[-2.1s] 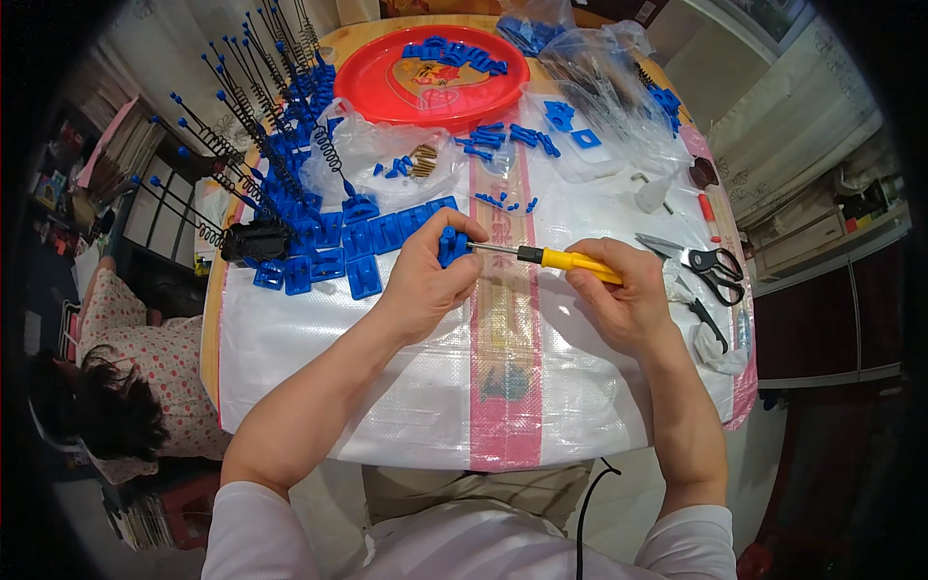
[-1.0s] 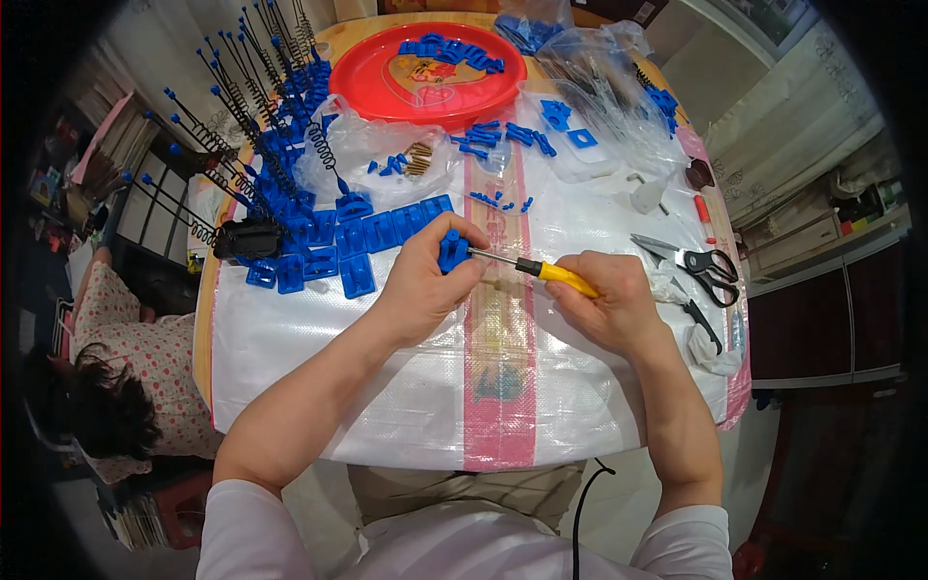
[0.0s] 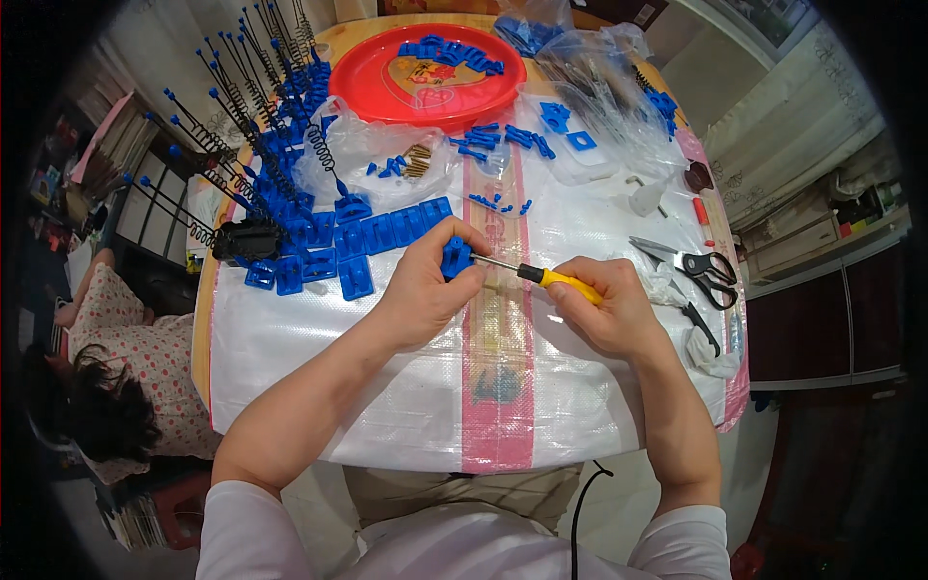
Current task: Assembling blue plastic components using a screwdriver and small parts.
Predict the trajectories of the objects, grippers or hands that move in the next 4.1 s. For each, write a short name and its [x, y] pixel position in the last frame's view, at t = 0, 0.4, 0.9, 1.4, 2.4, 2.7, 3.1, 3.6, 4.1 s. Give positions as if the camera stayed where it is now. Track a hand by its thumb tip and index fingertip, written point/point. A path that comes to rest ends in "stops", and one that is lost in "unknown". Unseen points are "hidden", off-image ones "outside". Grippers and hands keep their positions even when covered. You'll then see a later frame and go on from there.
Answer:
yellow-handled screwdriver: [541, 275] [540, 277] [543, 274] [572, 244] [545, 292] [542, 297] [553, 279] [558, 274] [548, 291]
blue plastic base with swivel stem: [455, 257] [455, 259] [458, 255] [467, 237] [499, 281] stops
left hand: [485, 273]/[482, 253] [484, 273]/[481, 255] [488, 271]/[486, 252] [475, 257]/[482, 202] [501, 297]/[517, 249] [499, 296]/[515, 251] [505, 300]/[515, 261] [505, 306]/[518, 269] [507, 298]/[516, 260]
right hand: [551, 291]/[552, 286] [552, 289]/[552, 291] [554, 286]/[554, 289] [582, 257]/[573, 268] [523, 317]/[525, 299] [519, 325]/[524, 304] [530, 304]/[532, 286] [534, 297]/[533, 280] [525, 315]/[528, 289]

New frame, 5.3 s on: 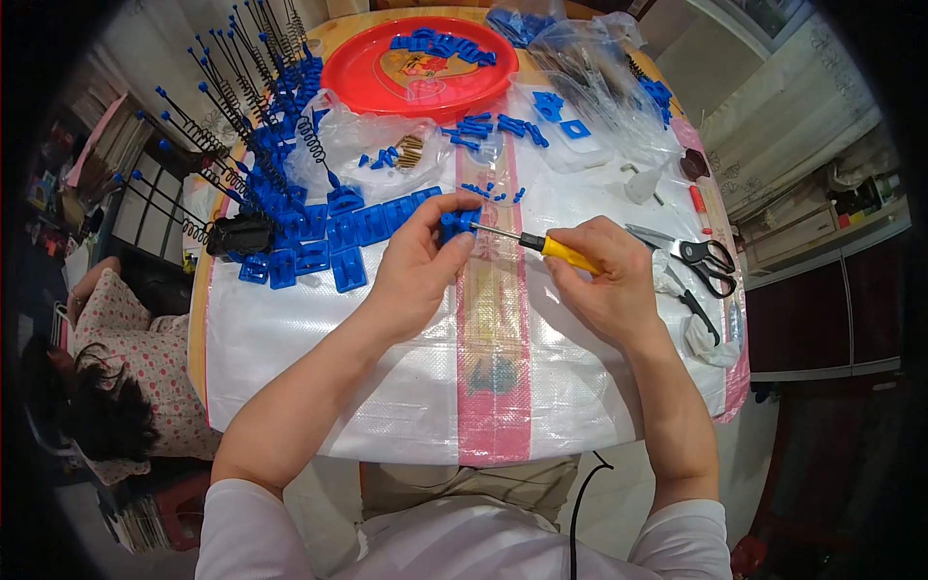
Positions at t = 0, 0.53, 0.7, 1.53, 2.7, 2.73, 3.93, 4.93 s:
yellow-handled screwdriver: [544, 245] [534, 260] [530, 260] [528, 260] [526, 301] [526, 301] [546, 281] [589, 215]
blue plastic base with swivel stem: [458, 225] [459, 233] [455, 230] [456, 229] [495, 270] [495, 270] [497, 277] [488, 242]
left hand: [470, 237]/[476, 203] [465, 245]/[475, 209] [463, 242]/[474, 210] [464, 241]/[472, 211] [507, 289]/[510, 251] [507, 289]/[510, 251] [502, 296]/[516, 260] [484, 251]/[494, 217]
right hand: [556, 261]/[558, 237] [539, 277]/[545, 255] [537, 278]/[541, 257] [537, 277]/[539, 260] [516, 309]/[509, 288] [517, 309]/[509, 288] [527, 293]/[525, 270] [594, 226]/[600, 213]

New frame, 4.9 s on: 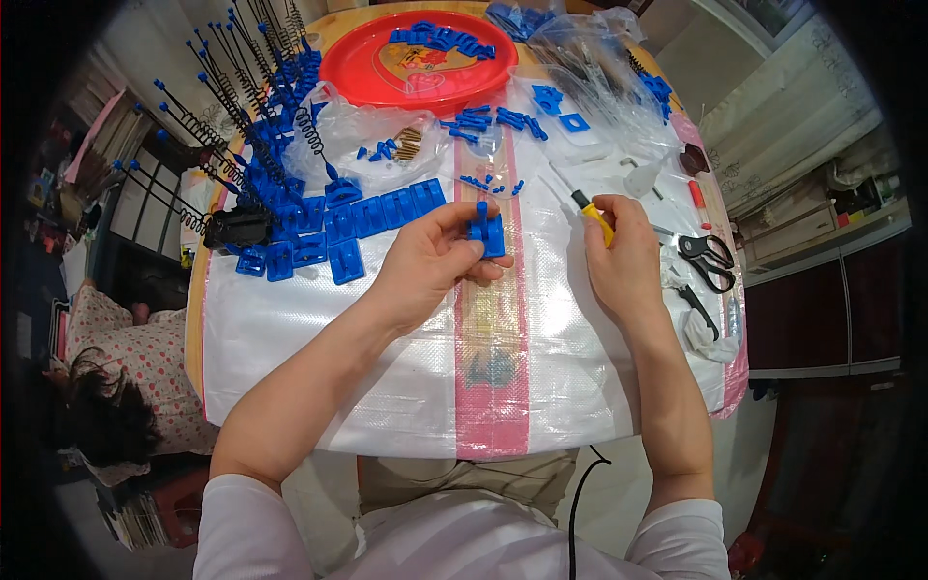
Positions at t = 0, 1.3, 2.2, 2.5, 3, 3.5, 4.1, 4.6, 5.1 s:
yellow-handled screwdriver: [589, 209] [566, 220] stops
blue plastic base with swivel stem: [487, 235] [504, 254] [499, 247] [502, 247] [507, 254] [522, 274] [510, 256] [514, 256] [511, 247]
left hand: [483, 244]/[493, 210] [510, 277]/[509, 227] [487, 237]/[500, 210] [501, 260]/[511, 216] [503, 267]/[514, 228] [510, 290]/[527, 254] [503, 277]/[512, 226] [509, 277]/[517, 225] [503, 264]/[509, 221]
right hand: [594, 219]/[600, 206] [524, 278]/[517, 239] [521, 282]/[521, 244] [521, 290]/[528, 239] [519, 295]/[525, 235] [533, 254]/[535, 254] [540, 248]/[527, 224] [539, 246]/[522, 236] [542, 246]/[529, 229]

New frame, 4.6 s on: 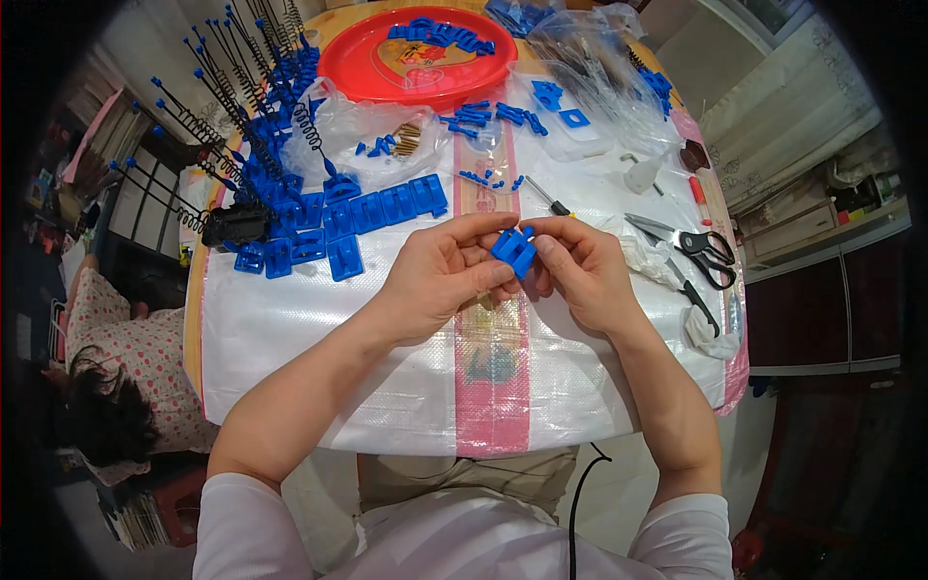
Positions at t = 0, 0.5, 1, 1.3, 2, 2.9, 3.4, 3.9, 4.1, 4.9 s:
blue plastic base with swivel stem: [513, 251] [510, 242] [509, 234] [511, 228] [516, 225] [512, 228] [509, 232] [510, 229] [515, 223] [503, 255]
left hand: [508, 272]/[516, 220] [502, 260]/[508, 215] [480, 235]/[489, 206] [483, 233]/[493, 199] [474, 226]/[483, 202] [472, 230]/[486, 208] [477, 233]/[486, 218] [477, 230]/[489, 218] [468, 215]/[496, 215] [503, 269]/[515, 231]
right hand: [538, 241]/[522, 231] [541, 241]/[529, 224] [533, 250]/[536, 236] [530, 259]/[528, 253] [551, 228]/[537, 260] [546, 234]/[531, 256] [543, 239]/[531, 255] [545, 237]/[532, 253] [548, 234]/[535, 244] [530, 252]/[528, 226]

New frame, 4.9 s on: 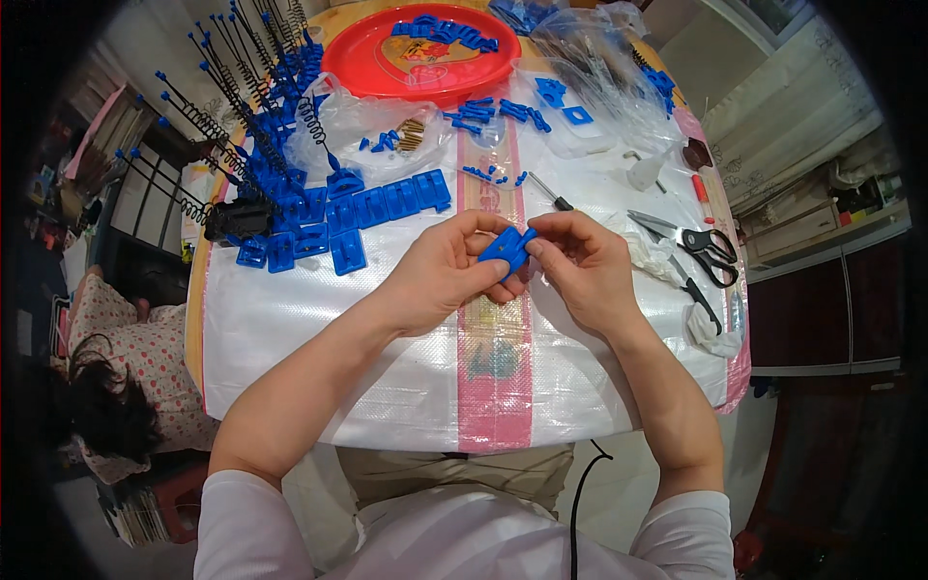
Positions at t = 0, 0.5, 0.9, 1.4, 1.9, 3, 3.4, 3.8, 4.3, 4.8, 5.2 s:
blue plastic base with swivel stem: [506, 251] [503, 254] [503, 253] [496, 253] [500, 257] [486, 250] [487, 248] [488, 248] [480, 235] [490, 247] [488, 258]
left hand: [506, 264]/[518, 228] [510, 270]/[525, 240] [510, 267]/[524, 233] [503, 256]/[518, 248] [506, 265]/[527, 261] [494, 251]/[507, 237] [490, 254]/[505, 238] [488, 252]/[502, 236] [485, 258]/[500, 230] [493, 261]/[504, 251] [499, 267]/[509, 256]
right hand: [533, 248]/[531, 222] [517, 269]/[520, 228] [525, 266]/[525, 235] [528, 263]/[527, 229] [523, 276]/[524, 256] [532, 259]/[534, 235] [638, 223]/[662, 190] [753, 117]/[759, 107] [625, 96]/[625, 91] [620, 98]/[621, 93] [633, 92]/[635, 89]

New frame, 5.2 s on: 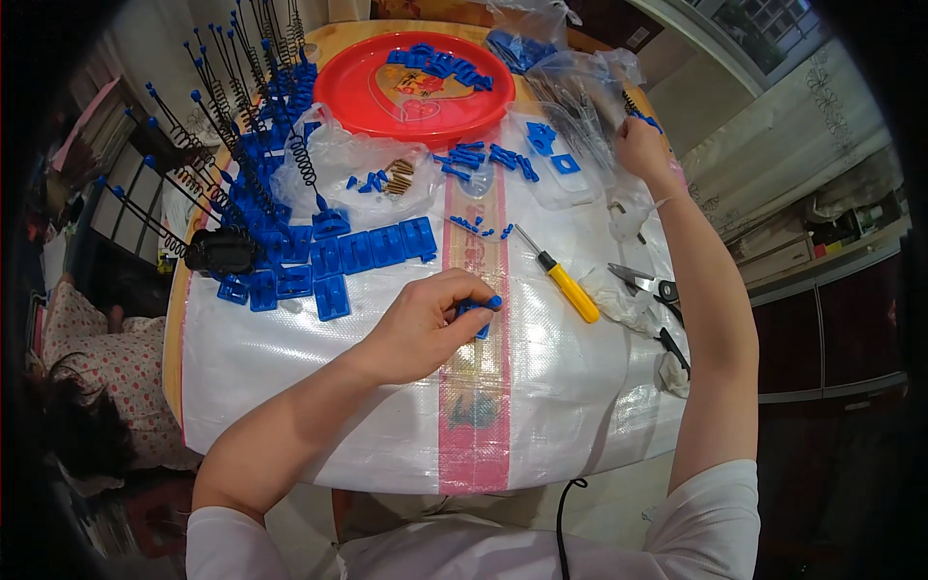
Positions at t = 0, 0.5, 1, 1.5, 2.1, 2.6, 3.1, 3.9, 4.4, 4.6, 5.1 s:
blue plastic base with swivel stem: [476, 318] [489, 328] [482, 332] [488, 360] stops
black coiled antenna wire: hidden hidden [768, 130] [524, 193] [424, 251] [468, 241] [430, 263] [432, 306] [406, 286] [399, 291] [401, 275]
left hand: [483, 319]/[492, 309] [492, 329]/[496, 317] [488, 328]/[491, 314] [502, 331]/[504, 299] [455, 260]/[468, 253] [417, 232]/[448, 224] [467, 277]/[488, 254] [477, 307]/[503, 287] [483, 304]/[505, 294] [482, 302]/[506, 295] [472, 285]/[493, 281]
right hand: [621, 137]/[622, 134] [658, 142]/[659, 141] [744, 184]/[740, 181] [542, 286]/[541, 277] [544, 284]/[544, 282] [585, 258]/[577, 257] [553, 281]/[545, 298] [550, 280]/[538, 294] [521, 303]/[515, 304] [524, 303]/[517, 304] [534, 295]/[530, 305]

